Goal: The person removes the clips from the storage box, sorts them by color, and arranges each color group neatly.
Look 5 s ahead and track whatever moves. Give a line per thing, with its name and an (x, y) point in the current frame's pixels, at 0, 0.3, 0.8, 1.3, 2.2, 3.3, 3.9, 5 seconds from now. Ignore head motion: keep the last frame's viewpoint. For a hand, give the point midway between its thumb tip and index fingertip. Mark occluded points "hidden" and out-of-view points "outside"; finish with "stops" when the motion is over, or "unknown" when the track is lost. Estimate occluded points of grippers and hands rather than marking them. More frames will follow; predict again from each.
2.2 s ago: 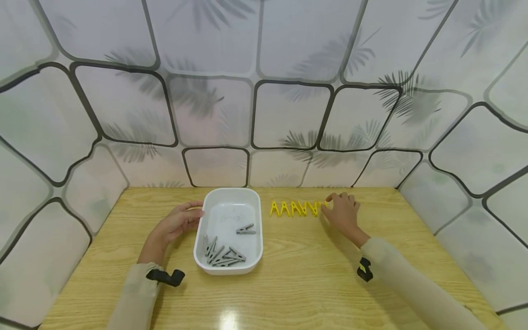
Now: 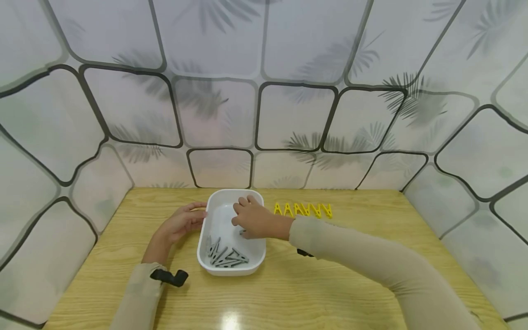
gray clothespin: (243, 232) (242, 232) (242, 232) (242, 233) (250, 223) (281, 198) (291, 213) (287, 229)
right hand: (238, 231) (239, 232) (242, 233) (243, 231) (250, 216) (284, 198) (294, 212) (291, 235)

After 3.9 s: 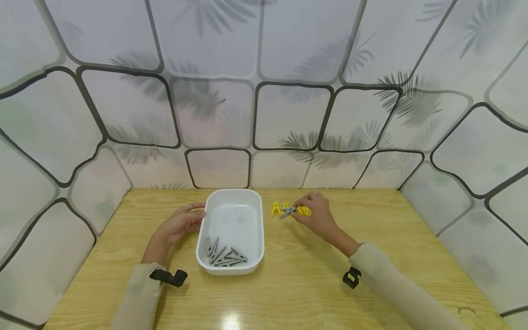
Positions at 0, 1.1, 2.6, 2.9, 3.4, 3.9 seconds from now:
gray clothespin: (288, 212) (285, 228) (279, 226) stops
right hand: (292, 211) (289, 233) (283, 234) (283, 228) (264, 212) (240, 238)

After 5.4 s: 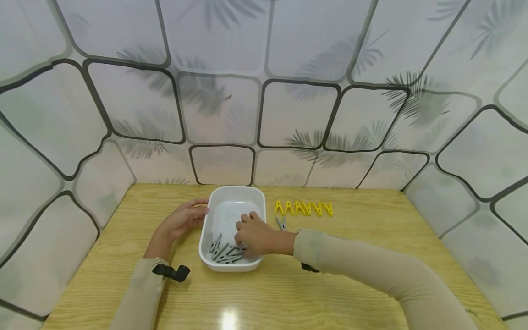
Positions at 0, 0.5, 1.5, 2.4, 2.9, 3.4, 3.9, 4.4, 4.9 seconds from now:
gray clothespin: (240, 250) (241, 250) (248, 235) (271, 220) (287, 206) (295, 210) (297, 218) (295, 222) (293, 222)
right hand: (243, 251) (246, 251) (251, 234) (275, 220) (289, 210) (298, 214) (299, 222) (296, 225) (295, 229)

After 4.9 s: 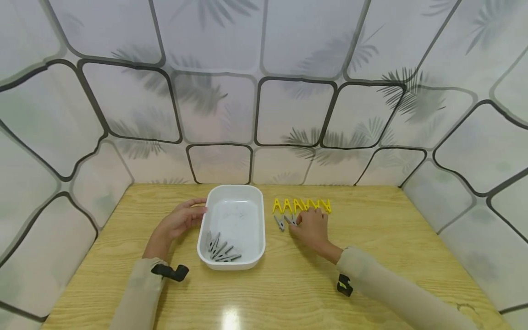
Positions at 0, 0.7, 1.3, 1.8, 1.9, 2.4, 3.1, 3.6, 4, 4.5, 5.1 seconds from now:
right hand: (293, 226) (292, 227) (292, 227) (290, 218) (288, 216) (267, 207) (235, 234) (235, 251) (232, 259) (219, 256) (219, 254)

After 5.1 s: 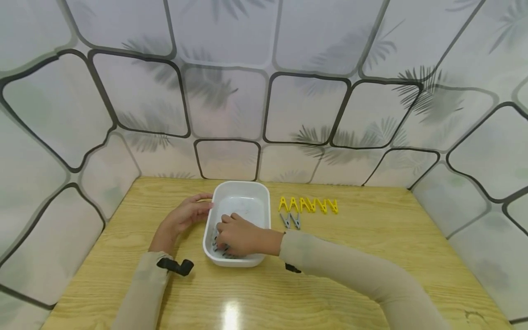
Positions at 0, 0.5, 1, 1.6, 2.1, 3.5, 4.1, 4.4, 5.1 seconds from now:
gray clothespin: (226, 251) (227, 250) (235, 238) (255, 229) (262, 213) (316, 207) (311, 217) (310, 219) (308, 220)
right hand: (224, 251) (224, 251) (237, 238) (257, 227) (265, 212) (318, 209) (314, 218) (315, 222) (312, 223)

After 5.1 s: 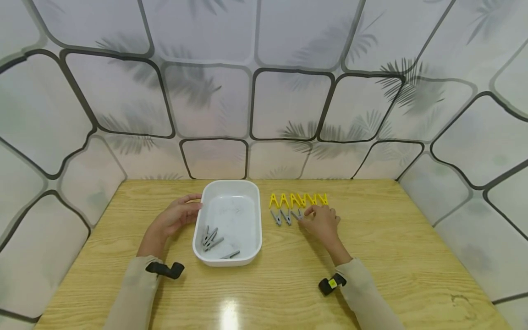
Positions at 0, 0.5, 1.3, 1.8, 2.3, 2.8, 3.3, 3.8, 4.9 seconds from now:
right hand: (302, 219) (303, 209) (294, 188) (236, 208) (214, 240) (208, 249) (207, 250) (208, 249) (224, 231)

